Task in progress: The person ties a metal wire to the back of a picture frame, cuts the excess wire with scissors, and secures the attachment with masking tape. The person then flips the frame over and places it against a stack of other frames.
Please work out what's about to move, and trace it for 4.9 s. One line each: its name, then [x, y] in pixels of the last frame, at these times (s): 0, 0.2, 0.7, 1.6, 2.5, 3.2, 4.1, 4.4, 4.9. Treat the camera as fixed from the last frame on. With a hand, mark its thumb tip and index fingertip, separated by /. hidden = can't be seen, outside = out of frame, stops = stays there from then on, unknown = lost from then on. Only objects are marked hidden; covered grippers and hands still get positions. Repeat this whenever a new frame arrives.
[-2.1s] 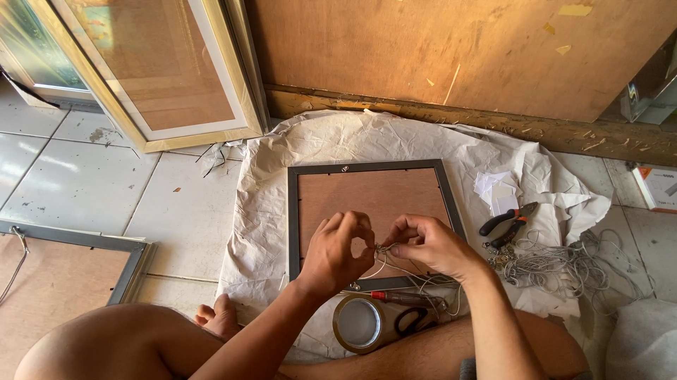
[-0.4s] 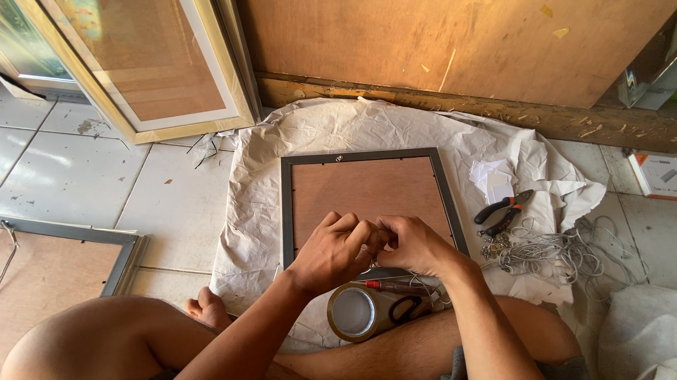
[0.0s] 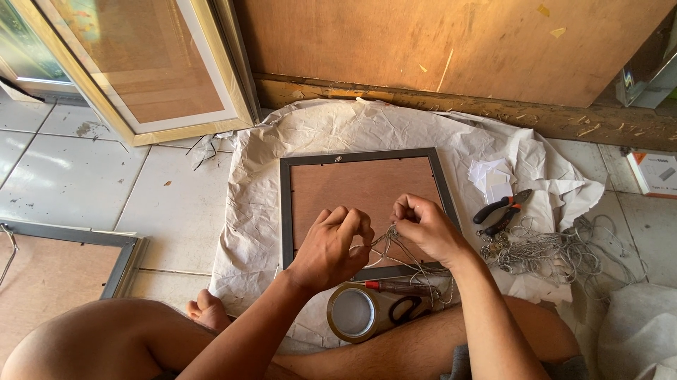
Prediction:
thin grey hanging wire: [389, 236] [411, 215] [380, 225] [378, 200] [368, 228] [358, 225] stops
left hand: [364, 248]/[365, 240] [361, 263]/[370, 255] [368, 227]/[366, 229] [287, 175]/[289, 177] [327, 204]/[317, 184] [351, 223]/[352, 221] [353, 223]/[353, 214] [346, 227]/[336, 208] [347, 227]/[342, 206]
right hand: [395, 228]/[396, 221] [419, 200]/[430, 190] [380, 218]/[396, 209] [391, 203]/[393, 193] [367, 211]/[363, 221] [358, 229]/[359, 197] [360, 222]/[367, 204] [364, 221]/[369, 207] [366, 215]/[376, 205]

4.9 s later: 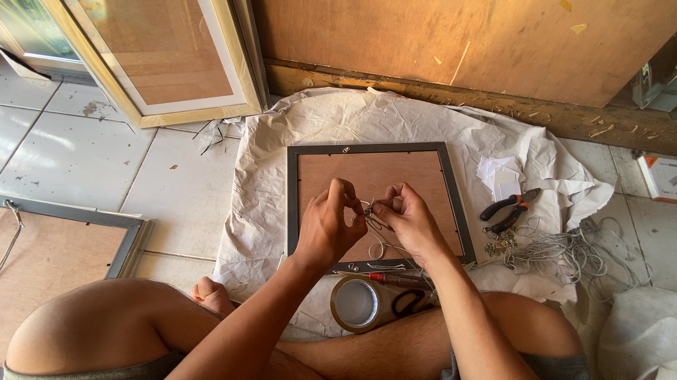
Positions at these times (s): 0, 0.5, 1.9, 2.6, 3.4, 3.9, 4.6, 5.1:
left hand: [355, 219]/[351, 197] [363, 216]/[350, 192] [363, 212]/[363, 211] [359, 220]/[357, 219] [363, 213]/[362, 215] [367, 212]/[368, 210] [292, 142]/[291, 164] [354, 214]/[359, 222]
right hand: [375, 208]/[385, 197] [372, 205]/[386, 196] [366, 210]/[386, 199] [374, 208]/[380, 200] [372, 216]/[385, 204] [377, 213]/[384, 199] [392, 211]/[385, 205] [388, 203]/[379, 199]

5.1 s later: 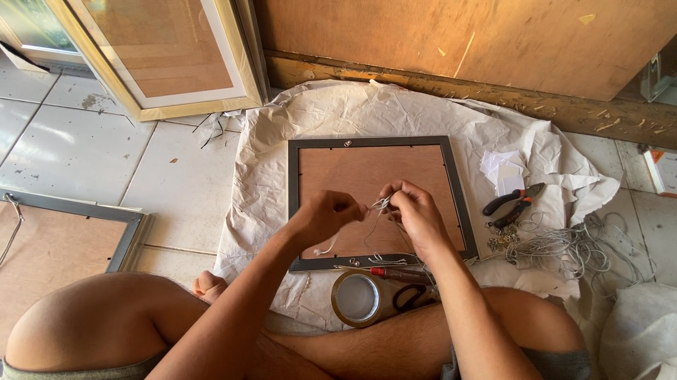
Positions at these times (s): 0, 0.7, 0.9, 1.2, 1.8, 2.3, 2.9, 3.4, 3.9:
thin grey hanging wire: [379, 207] [347, 192] [368, 170] [373, 198] [395, 191] [329, 188] [353, 212] [351, 193] [340, 176]
left hand: [356, 210]/[360, 218] [327, 162]/[327, 173] [276, 151]/[282, 162] [332, 169]/[331, 179] [321, 127]/[314, 132] [357, 230]/[353, 203] [372, 214]/[364, 222] [336, 165]/[342, 202] [235, 138]/[236, 157]
right hand: [390, 199]/[381, 194] [366, 208]/[358, 215] [436, 181]/[427, 190] [412, 192]/[428, 164] [415, 194]/[412, 210] [342, 257]/[350, 251] [363, 216]/[360, 211] [365, 191]/[337, 196] [405, 186]/[401, 195]

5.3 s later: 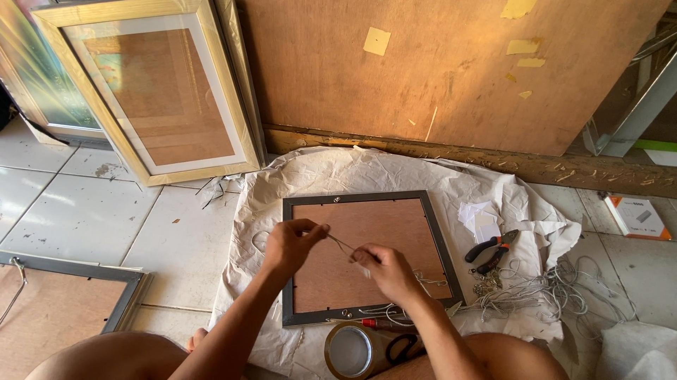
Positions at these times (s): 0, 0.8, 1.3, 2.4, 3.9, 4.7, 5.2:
thin grey hanging wire: [342, 245] [344, 245] [359, 258] [393, 290] [376, 269] [361, 261] [338, 235]
black-handled scissors: [403, 347] [403, 347] [403, 347] [391, 287] [352, 284] [354, 262] [354, 275]
left hand: [323, 231]/[326, 237] [324, 232]/[318, 238] [354, 259]/[357, 256] [390, 297]/[390, 301] [346, 270]/[340, 276] [348, 262]/[344, 269] [317, 227]/[317, 234]
right hand: [356, 256]/[352, 263] [364, 251]/[362, 258] [360, 256]/[359, 264] [414, 246]/[409, 267] [434, 253]/[436, 261] [356, 263]/[351, 265] [365, 298]/[367, 284]

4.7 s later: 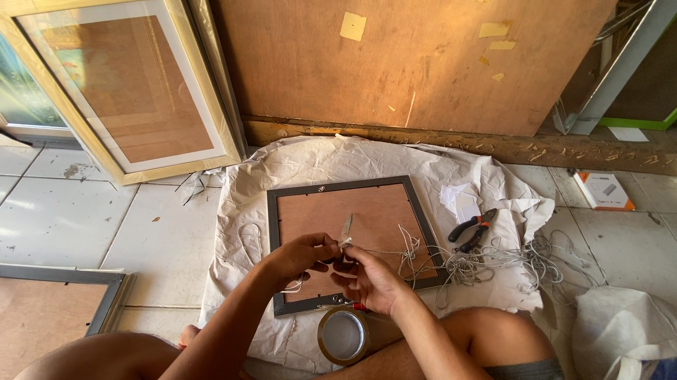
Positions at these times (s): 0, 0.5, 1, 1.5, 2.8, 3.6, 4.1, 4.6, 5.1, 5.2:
thin grey hanging wire: [349, 247] [326, 222] [311, 212] [306, 231] [322, 227] [311, 212] [316, 222] [315, 224] [310, 223] [310, 224]
black-handled scissors: [343, 249] [342, 262] [333, 264] [329, 272] [344, 232] [331, 244] stops
left hand: [337, 248]/[333, 255] [304, 216]/[305, 223] [291, 205]/[294, 208] [300, 206]/[303, 208] [317, 220]/[321, 217] [308, 215]/[309, 212] [319, 224]/[320, 222] stops
right hand: [345, 249]/[340, 251] [355, 283]/[357, 269] [342, 294]/[327, 270] [347, 269]/[312, 299] [343, 234]/[331, 250] [315, 271]/[326, 250] [315, 266]/[325, 256] [313, 268]/[322, 260] [314, 265]/[325, 268] [315, 267]/[324, 267]

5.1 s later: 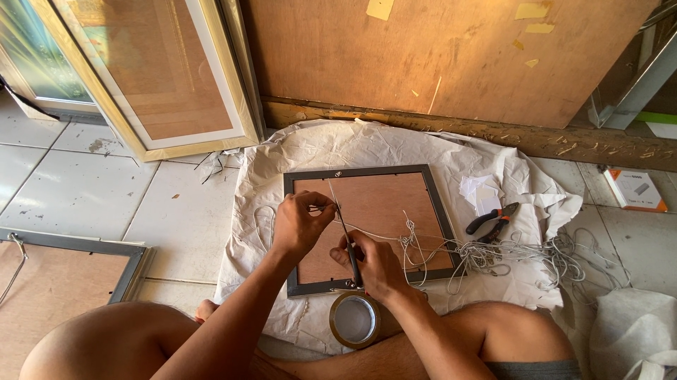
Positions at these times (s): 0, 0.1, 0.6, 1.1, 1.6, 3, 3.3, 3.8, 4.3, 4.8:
thin grey hanging wire: [326, 208] [326, 208] [325, 209] [325, 209] [324, 210] [324, 208] [324, 207] [329, 197] [340, 202] [341, 206]
black-handled scissors: [346, 233] [346, 234] [347, 233] [348, 233] [347, 233] [347, 234] [348, 233] [400, 216] [483, 218] [474, 225]
left hand: [334, 209]/[332, 210] [333, 209]/[332, 210] [333, 210]/[332, 210] [334, 210]/[333, 211] [336, 211]/[332, 212] [335, 209]/[333, 210] [333, 208]/[332, 210] [330, 197]/[330, 196] [344, 202]/[343, 201] [345, 207]/[344, 205]
right hand: [329, 250]/[340, 253] [330, 251]/[339, 252] [331, 250]/[340, 251] [331, 248]/[339, 253] [334, 245]/[341, 252] [327, 253]/[334, 246] [331, 247]/[336, 241] [386, 247]/[406, 221] [461, 231]/[472, 225] [413, 246]/[413, 240]

